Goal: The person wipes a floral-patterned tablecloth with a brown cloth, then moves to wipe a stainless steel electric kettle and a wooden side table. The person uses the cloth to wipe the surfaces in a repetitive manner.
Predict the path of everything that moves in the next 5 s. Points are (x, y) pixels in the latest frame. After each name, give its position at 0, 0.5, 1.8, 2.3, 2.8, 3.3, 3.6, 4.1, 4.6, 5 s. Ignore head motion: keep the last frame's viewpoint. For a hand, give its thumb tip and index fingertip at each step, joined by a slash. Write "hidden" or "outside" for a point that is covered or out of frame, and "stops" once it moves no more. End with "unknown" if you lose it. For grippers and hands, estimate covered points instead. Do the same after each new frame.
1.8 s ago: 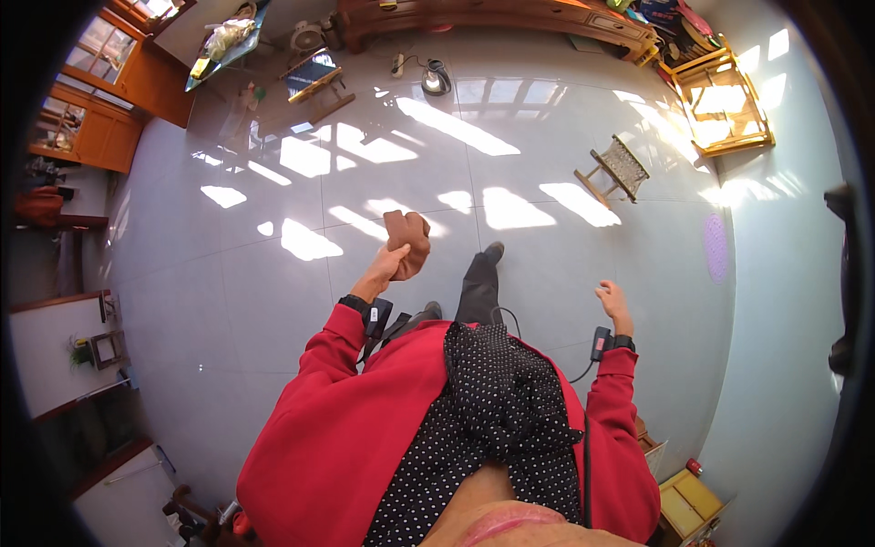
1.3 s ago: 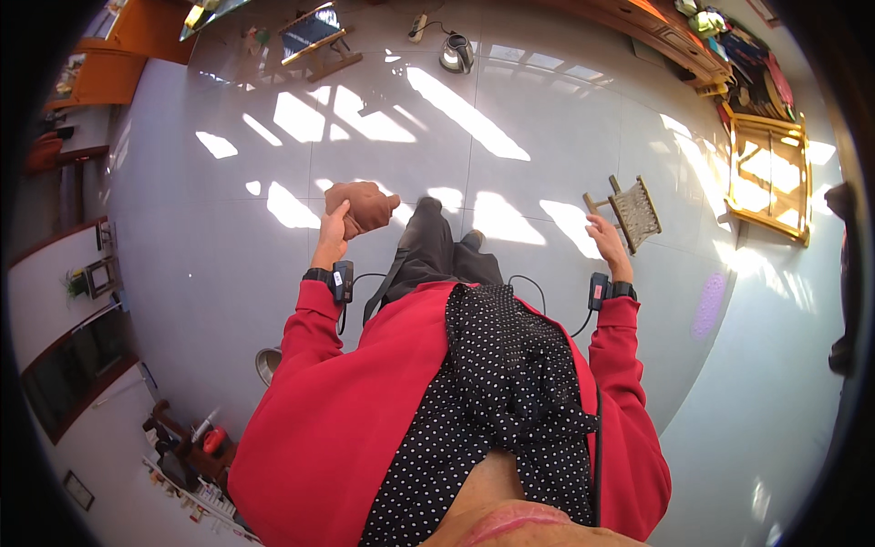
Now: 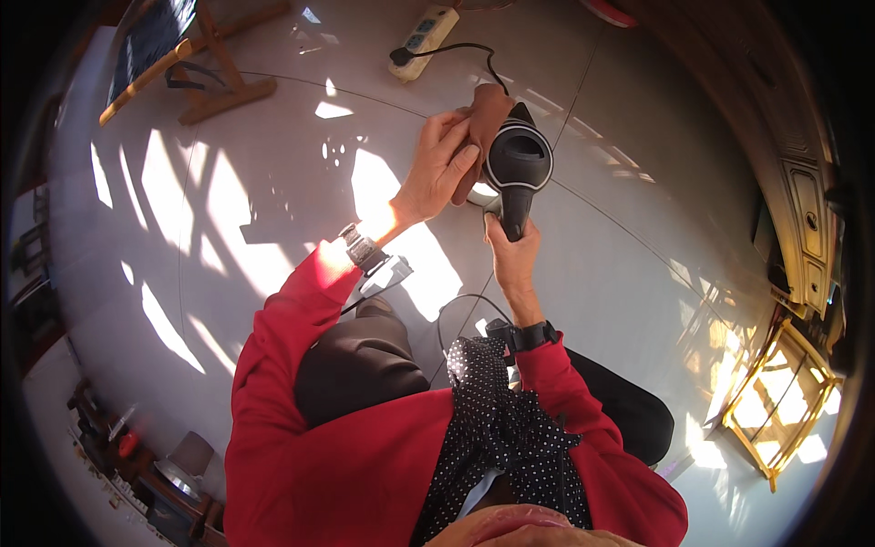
brown cloth: (483, 126) (484, 117) (550, 185) (516, 165) (531, 166) (500, 152) (517, 156) (460, 176) (508, 147) (433, 167)
stainless steel electric kettle: (514, 161) (512, 161) (487, 176) (508, 185) (498, 185) (508, 186) (508, 191) (504, 164) (503, 181) (493, 164)
left hand: (473, 150)/(469, 110) (467, 127)/(479, 119) (535, 184)/(529, 182) (515, 160)/(508, 167) (515, 163)/(508, 164) (467, 205)/(498, 188) (499, 194)/(527, 169) (432, 197)/(452, 189) (498, 174)/(533, 161) (423, 169)/(430, 144)
right hand: (484, 215)/(490, 219) (500, 225)/(507, 236) (474, 231)/(488, 217) (463, 218)/(473, 210) (457, 213)/(468, 208) (470, 217)/(476, 211) (471, 221)/(478, 213) (480, 216)/(486, 220) (476, 218)/(480, 215) (477, 215)/(480, 216)

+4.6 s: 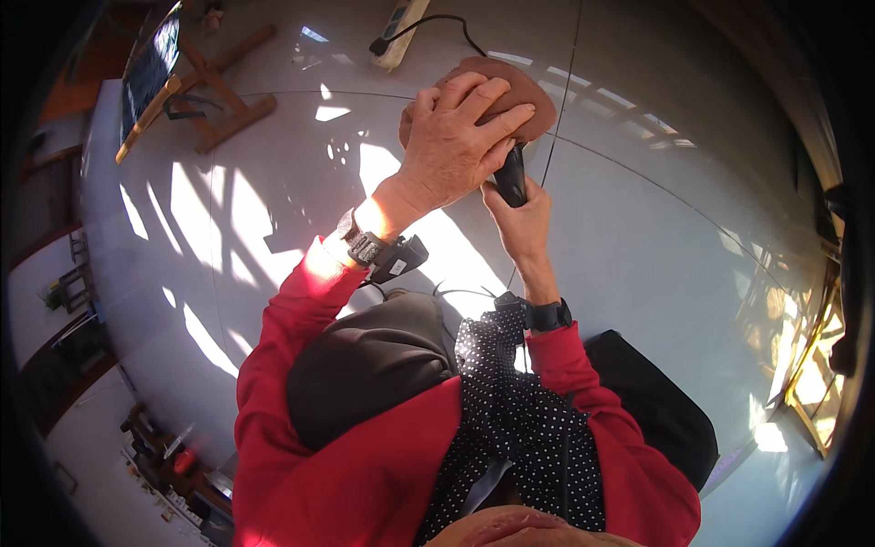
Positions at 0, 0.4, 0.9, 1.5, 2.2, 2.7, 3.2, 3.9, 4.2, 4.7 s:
brown cloth: (492, 101) (426, 142) (448, 131) (474, 148) (473, 175) (445, 187) (423, 199) (444, 126) (444, 129) (452, 108)
stainless steel electric kettle: (503, 144) (488, 127) (493, 121) (483, 102) (478, 112) (479, 113) (472, 115) (482, 107) (478, 111) (487, 108)
left hand: (490, 133)/(521, 109) (417, 147)/(418, 119) (439, 138)/(438, 104) (477, 186)/(500, 159) (465, 220)/(495, 200) (416, 213)/(438, 177) (406, 214)/(417, 175) (449, 157)/(433, 120) (438, 140)/(433, 112) (442, 104)/(451, 81)
right hand: (484, 189)/(491, 187) (485, 186)/(491, 188) (485, 184)/(492, 192) (458, 194)/(467, 166) (452, 215)/(455, 171) (453, 217)/(463, 168) (480, 189)/(467, 174) (459, 185)/(478, 178) (467, 184)/(481, 182) (477, 183)/(493, 190)

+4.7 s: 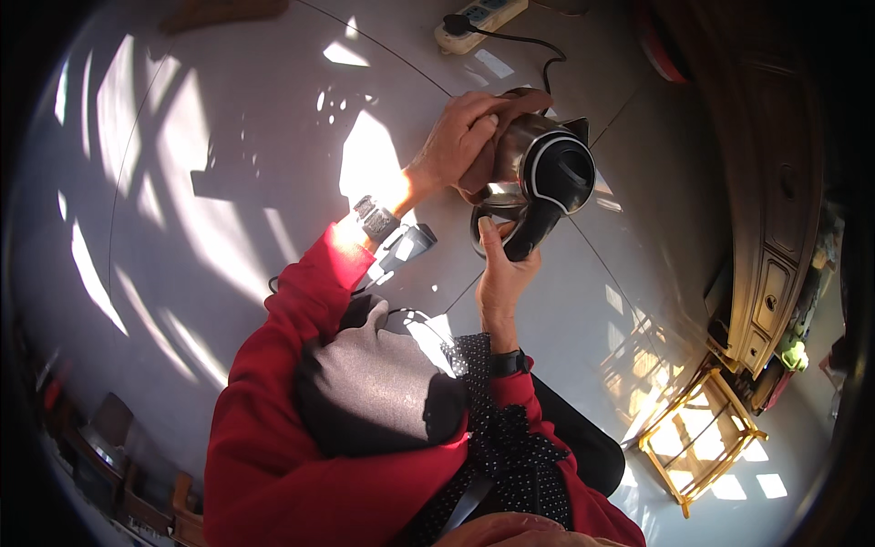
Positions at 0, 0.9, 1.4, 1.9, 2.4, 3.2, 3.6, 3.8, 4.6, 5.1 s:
brown cloth: (495, 134) (516, 140) (474, 181) (462, 169) (468, 181) (454, 245) (548, 265) (567, 197) (558, 156) (524, 147)
stainless steel electric kettle: (540, 164) (534, 185) (538, 173) (530, 173) (539, 169) (533, 169) (533, 169) (521, 153) (505, 154) (507, 152)
left hand: (490, 126)/(509, 107) (530, 119)/(527, 129) (466, 186)/(472, 150) (456, 173)/(455, 138) (434, 194)/(478, 169) (450, 257)/(494, 201) (482, 252)/(478, 215) (476, 243)/(477, 220) (437, 237)/(441, 228) (443, 233)/(444, 225)
right hand: (483, 222)/(496, 237) (504, 252)/(514, 263) (506, 238)/(517, 250) (501, 232)/(508, 243) (483, 217)/(494, 218) (524, 258)/(525, 219) (583, 252)/(566, 227) (583, 195)/(586, 174) (550, 116)/(536, 97) (530, 145)/(525, 134)

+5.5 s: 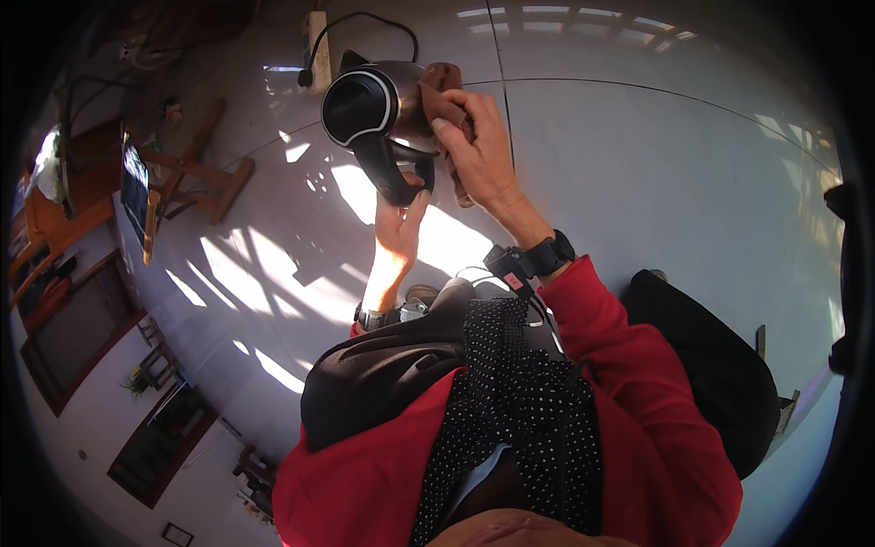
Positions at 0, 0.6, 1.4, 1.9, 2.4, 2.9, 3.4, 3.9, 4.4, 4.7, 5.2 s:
brown cloth: (446, 112) (459, 150) (477, 167) (464, 181) (487, 156) (454, 97) (347, 69) (432, 68) (439, 224) (426, 262) (338, 237)
left hand: (424, 196)/(416, 180) (426, 184)/(416, 170) (446, 178)/(415, 165) (438, 186)/(408, 160) (430, 185)/(409, 165) (424, 185)/(417, 186) (397, 210)/(392, 210) (396, 198)/(393, 201) (398, 192)/(375, 178) (421, 263)/(392, 207) (319, 248)/(314, 218)
right hand: (441, 127)/(444, 104) (449, 154)/(446, 141) (455, 154)/(447, 144) (441, 167)/(422, 157) (479, 129)/(472, 112) (445, 111)/(453, 87) (356, 69)/(350, 66) (435, 81)/(435, 74) (422, 197)/(423, 189) (400, 244)/(401, 230) (368, 206)/(381, 173)

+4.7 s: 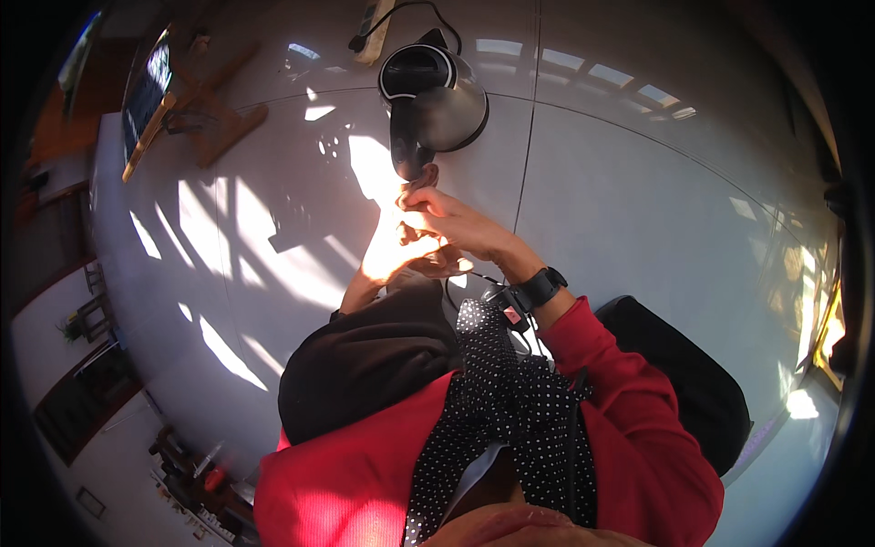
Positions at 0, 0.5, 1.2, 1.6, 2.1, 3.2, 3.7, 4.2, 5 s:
brown cloth: (431, 239) (343, 198) (393, 78) (403, 68) (413, 103) (377, 107) (432, 151) (479, 186) (491, 260)
stainless steel electric kettle: (432, 96) (425, 92) (462, 107) (456, 103) (443, 66) (443, 58) (431, 71) (461, 77) (432, 107)
left hand: (428, 237)/(409, 180) (322, 203)/(323, 174) (376, 67)/(379, 48) (393, 74)/(409, 60) (448, 130)/(413, 96) (384, 141)/(360, 105) (434, 170)/(409, 135) (477, 208)/(480, 178) (497, 273)/(508, 254)
right hand: (412, 213)/(410, 205) (394, 167)/(409, 145) (508, 151)/(516, 149) (515, 141)/(523, 142) (481, 108)/(497, 117) (502, 84)/(520, 109) (500, 96)/(514, 112) (508, 106)/(520, 114) (475, 146)/(486, 146)

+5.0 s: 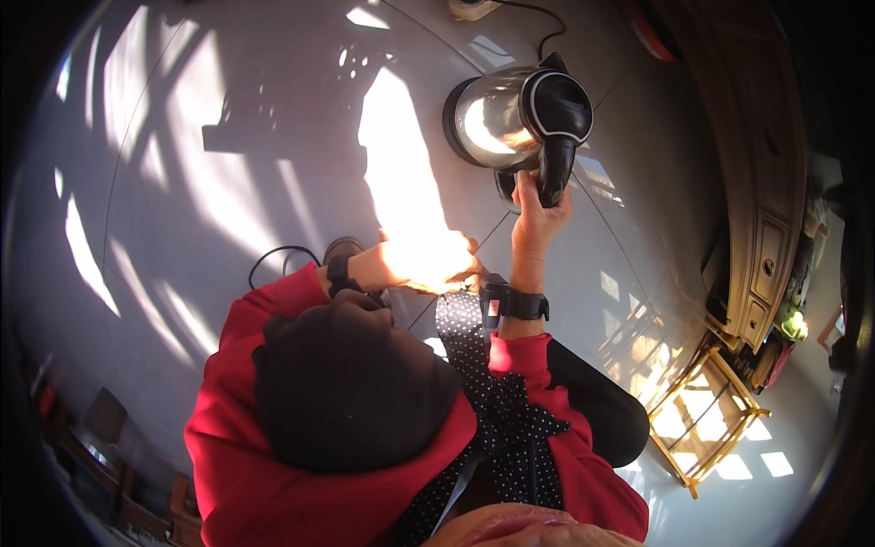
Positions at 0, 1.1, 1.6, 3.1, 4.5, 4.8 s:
brown cloth: (462, 271) (462, 264) (465, 276) (445, 265) (448, 262) (458, 266)
stainless steel electric kettle: (522, 119) (519, 123) (584, 124) (643, 79) stops
round black kettle base: (458, 120) (458, 120) (551, 111) (613, 65) stops
left hand: (466, 286)/(481, 272) (466, 285)/(477, 272) (457, 279)/(470, 272) (400, 271)/(415, 265) (380, 263)/(394, 254) (394, 262)/(408, 252)
right hand: (521, 172)/(530, 179) (510, 178)/(519, 187) (575, 167)/(583, 172) (478, 57)/(474, 41) (652, 122)/(658, 127) (641, 118)/(645, 119)

